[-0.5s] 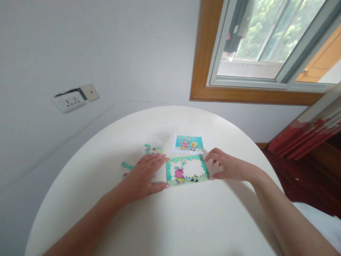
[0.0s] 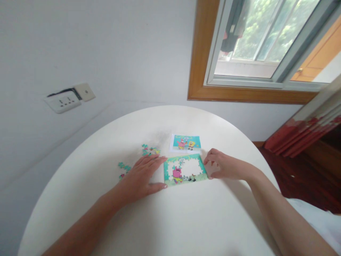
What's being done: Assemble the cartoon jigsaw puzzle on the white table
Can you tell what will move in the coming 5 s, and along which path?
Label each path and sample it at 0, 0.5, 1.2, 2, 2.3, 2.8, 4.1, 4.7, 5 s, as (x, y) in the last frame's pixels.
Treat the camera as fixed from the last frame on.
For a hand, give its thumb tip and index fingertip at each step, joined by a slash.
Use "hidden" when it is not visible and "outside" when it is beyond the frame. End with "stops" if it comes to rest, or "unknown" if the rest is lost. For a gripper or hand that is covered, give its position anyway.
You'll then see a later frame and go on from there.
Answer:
left hand: (163, 184)/(166, 160) (163, 185)/(166, 160) (127, 170)/(131, 170) (122, 168)/(127, 166) (116, 182)/(119, 182) (130, 174)/(133, 173) (146, 150)/(141, 150) (142, 150)/(141, 152) (142, 149)/(141, 155)
right hand: (213, 178)/(205, 167) (212, 177)/(205, 167) (208, 152)/(203, 154) (202, 156)/(197, 159) stops

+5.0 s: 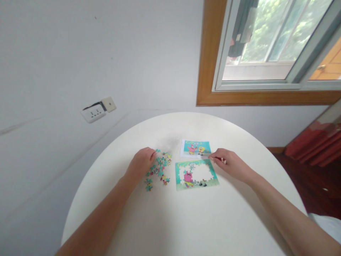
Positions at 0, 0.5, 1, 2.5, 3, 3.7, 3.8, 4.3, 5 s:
small teal and pink jigsaw piece: (155, 155) (175, 157) (193, 169) (188, 174) (188, 174) (188, 174) (187, 174) (187, 174) (184, 174)
left hand: (156, 153)/(155, 159) (171, 155)/(172, 157) (188, 182)/(193, 180) (178, 171)/(177, 173) (179, 171)/(177, 173) (177, 168)/(175, 166) (178, 170)/(175, 168) (174, 163)/(172, 163) (176, 173)/(172, 173)
right hand: (214, 159)/(208, 161) (201, 165)/(198, 171) (196, 170)/(195, 180) (194, 184)/(189, 184) (194, 184)/(189, 183) (194, 184)/(187, 182) (194, 184)/(187, 182) (193, 183)/(186, 179) (190, 183)/(183, 176)

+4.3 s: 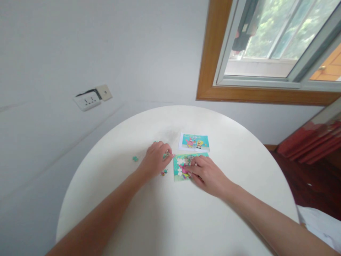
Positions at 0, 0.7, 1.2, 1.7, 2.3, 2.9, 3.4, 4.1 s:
left hand: (172, 156)/(170, 155) (173, 165)/(169, 165) (174, 164)/(170, 165) (175, 162)/(171, 163) (178, 165)/(174, 162) (175, 159)/(171, 158) (150, 155)/(152, 156) (149, 163)/(153, 158)
right hand: (190, 175)/(183, 171) (187, 175)/(180, 168) (186, 175)/(179, 168) (198, 166)/(189, 161) (197, 169)/(186, 166) (197, 171)/(187, 170) (198, 171)/(187, 171) (170, 156)/(166, 154)

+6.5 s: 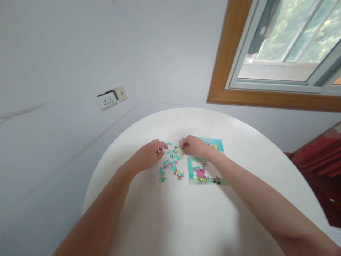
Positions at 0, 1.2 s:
small yellow jigsaw piece: (182, 148) (176, 152)
left hand: (162, 152)/(167, 151) (169, 156)/(170, 156)
right hand: (186, 150)/(182, 151) (177, 156)/(174, 155)

